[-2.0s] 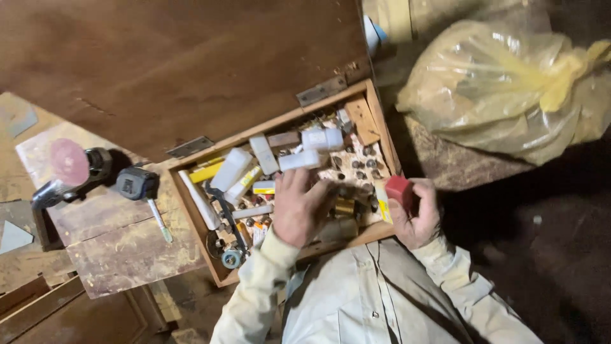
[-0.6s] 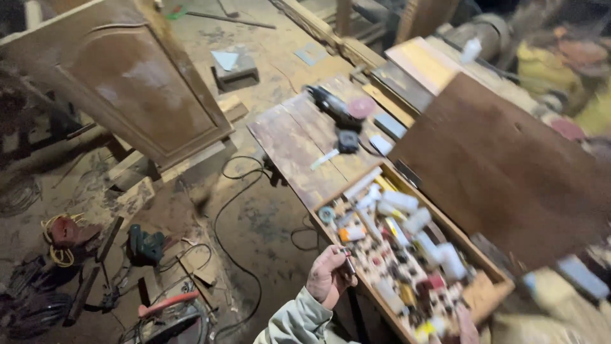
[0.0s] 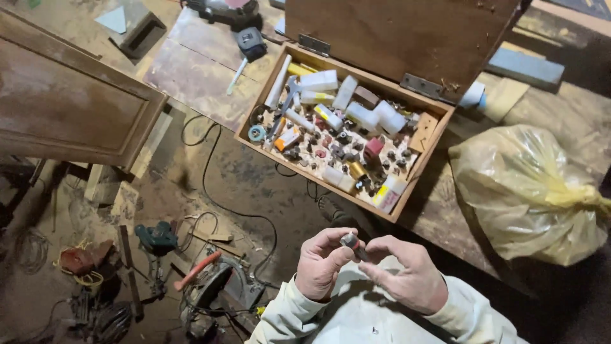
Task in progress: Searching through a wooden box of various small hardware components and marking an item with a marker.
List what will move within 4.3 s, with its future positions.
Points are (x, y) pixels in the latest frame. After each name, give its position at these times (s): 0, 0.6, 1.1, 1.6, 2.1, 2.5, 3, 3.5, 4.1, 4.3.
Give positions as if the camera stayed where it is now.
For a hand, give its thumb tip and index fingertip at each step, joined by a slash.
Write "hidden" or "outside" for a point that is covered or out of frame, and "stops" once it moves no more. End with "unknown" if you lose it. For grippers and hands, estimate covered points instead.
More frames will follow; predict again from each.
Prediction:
gray and red router bit: (352, 244) (356, 255) (364, 254) (373, 252) (378, 249) (375, 252) (373, 251) stops
left hand: (351, 250)/(354, 233) (352, 265)/(356, 246) (355, 260)/(367, 243) (373, 263)/(374, 245) (369, 255)/(379, 237) (378, 260)/(377, 247) (385, 263)/(375, 252) (377, 256)/(375, 249) (371, 257)/(374, 249) (371, 256)/(376, 243)
right hand: (361, 268)/(366, 253) (366, 277)/(372, 274) (375, 272)/(385, 271) (381, 266)/(380, 258) (380, 264)/(386, 258) (380, 268)/(380, 261) (382, 265)/(376, 260) stops

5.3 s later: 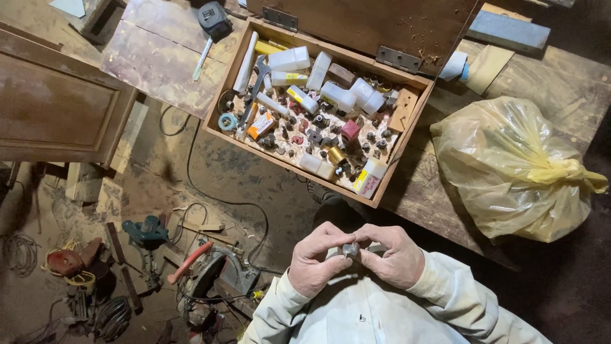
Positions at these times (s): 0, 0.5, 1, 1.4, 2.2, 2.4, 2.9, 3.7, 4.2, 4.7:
gray and red router bit: (350, 249) (349, 248) (348, 248) (349, 248) (345, 237) (344, 235) (344, 239) (340, 244) (338, 246) (320, 183)
left hand: (351, 259)/(351, 237) (349, 259)/(349, 237) (348, 257)/(348, 236) (349, 258)/(349, 236) (344, 245)/(348, 230) (343, 242)/(348, 230) (331, 242)/(347, 230) (325, 242)/(343, 236) (330, 248)/(341, 241) (322, 186)/(321, 184)
right hand: (352, 251)/(346, 244) (349, 251)/(343, 242) (348, 251)/(343, 244) (349, 250)/(346, 245) (349, 252)/(354, 248) (350, 251)/(355, 249) (349, 253)/(354, 249) (345, 258)/(346, 251) (343, 259)/(340, 251) (322, 198)/(323, 193)

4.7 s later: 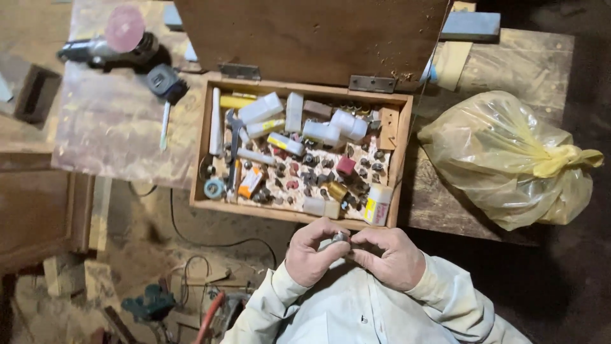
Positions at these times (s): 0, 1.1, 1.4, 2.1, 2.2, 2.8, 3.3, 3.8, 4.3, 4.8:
gray and red router bit: (341, 239) (302, 130) (300, 124) hidden hidden hidden hidden hidden hidden hidden
wide translucent white bit case: (348, 125) (346, 129) (382, 143) (408, 177) (409, 177) (395, 169) (402, 171) (409, 175) (409, 177) (407, 181)
translucent white case cap: (359, 129) (357, 135) (394, 153) (420, 190) (421, 189) (409, 180) (414, 182) (422, 188) (421, 189) (419, 194)
left hand: (346, 243)/(344, 241) (302, 134)/(298, 122) (300, 128)/(296, 119) (354, 132)/(354, 127) (354, 131)/(356, 123) (336, 144)/(345, 140) (370, 170)/(365, 174) (366, 175)/(362, 176) (367, 172)/(366, 176) (366, 180)/(363, 182)
right hand: (348, 254)/(346, 246) (345, 138)/(354, 127) (385, 154)/(410, 130) (416, 185)/(428, 177) (416, 184)/(428, 177) (397, 177)/(416, 174) (405, 176)/(423, 178) (414, 181)/(430, 185) (414, 184)/(431, 187) (412, 189)/(427, 191)

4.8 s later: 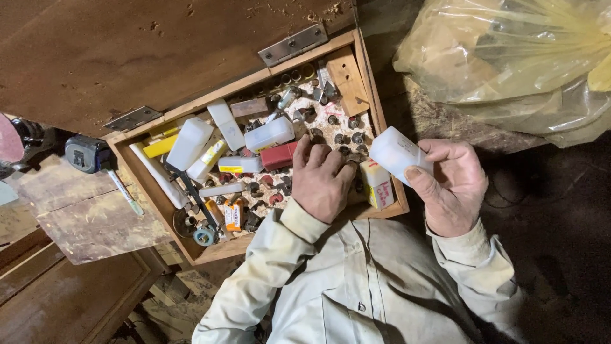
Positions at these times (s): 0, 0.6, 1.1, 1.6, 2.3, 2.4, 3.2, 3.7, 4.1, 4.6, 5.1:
wide translucent white bit case: (401, 157) (403, 164) (378, 178) (365, 178) (349, 166) (348, 167) (299, 192) (307, 203) (345, 231) (343, 233) (329, 246)
translucent white case cap: (423, 166) (426, 174) (399, 186) (384, 185) (369, 172) (368, 172) hidden hidden (367, 224) (380, 233) (405, 214)
gold cylindrical router bit: (325, 186) (325, 186) (327, 191) (267, 207) (281, 203) (281, 203) hidden hidden (280, 207) stops
left hand: (351, 168)/(350, 170) (314, 208)/(312, 195) (333, 202)/(317, 186) (278, 212)/(262, 199) (285, 214)/(273, 206) (285, 214)/(273, 208) (302, 214)/(297, 180) (319, 222)/(308, 191) (356, 248)/(351, 211) (357, 246)/(353, 212) (327, 251)/(338, 228)
right hand: (409, 168)/(431, 160) (412, 174)/(434, 168) (385, 187)/(408, 181) (378, 185)/(397, 182) (361, 174)/(377, 172) (362, 176)/(378, 173) (423, 173)/(428, 153) (375, 191)/(381, 186) (337, 212)/(334, 207) (363, 211)/(369, 221) (414, 191)/(424, 189)

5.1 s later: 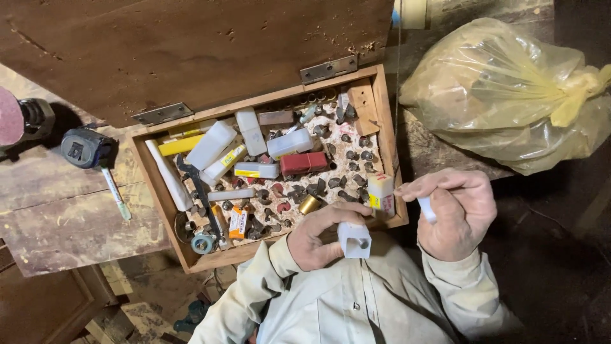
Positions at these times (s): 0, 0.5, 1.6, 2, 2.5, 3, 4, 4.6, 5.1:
wide translucent white bit case: (354, 239) (350, 233) (350, 223) (335, 205) (326, 197) (326, 200) (329, 205) (323, 204) (323, 210)
translucent white case cap: (428, 207) (396, 249) (383, 230) (379, 225) (375, 245) (379, 241) (381, 228) (390, 225) (387, 222)
yellow router bit in bubble wrap: (361, 244) (354, 237) (360, 223) (362, 218) (352, 213) stops
left hand: (353, 244)/(363, 224) (350, 240)/(357, 217) (354, 235)/(357, 202) (333, 218)/(326, 184) (314, 198)/(320, 173) (314, 201)/(319, 177) (330, 212)/(324, 179) (314, 205)/(320, 184) (332, 223)/(320, 191)
right hand: (436, 187)/(444, 186) (370, 240)/(367, 236) (364, 220)/(355, 206) (356, 230)/(359, 229) (359, 232)/(359, 230) (364, 227)/(358, 228) (363, 226)/(356, 224) (367, 223)/(358, 219) (359, 219)/(359, 218)

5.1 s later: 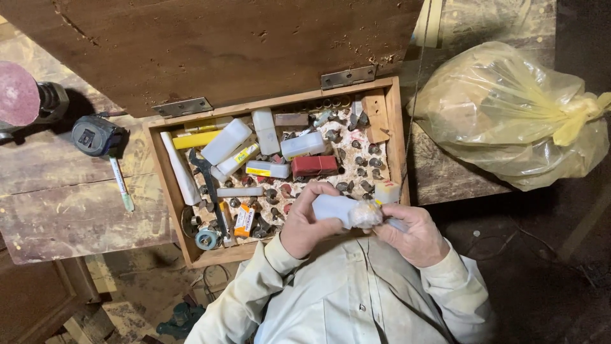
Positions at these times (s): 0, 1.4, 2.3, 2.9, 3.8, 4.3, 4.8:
wide translucent white bit case: (334, 210) (320, 206) (327, 216) (325, 215) (307, 199) (332, 214) (337, 213)
translucent white case cap: (397, 225) (403, 228) (401, 227) (388, 235) (388, 240) (390, 230) (381, 236)
yellow router bit in bubble wrap: (367, 214) (362, 208) (359, 202) (361, 200) (355, 210) (355, 210) (350, 216)
left hand: (343, 223)/(332, 192) (335, 196)/(334, 196) (347, 205)/(341, 206) (346, 212)/(345, 209) (325, 194)/(320, 189) (348, 203)/(343, 208) (351, 200)/(344, 203)
right hand: (369, 221)/(369, 220) (380, 224)/(374, 214) (380, 216)/(373, 213) (385, 210)/(377, 210) (378, 218)/(371, 214) (369, 221)/(363, 214) (361, 224)/(356, 218)

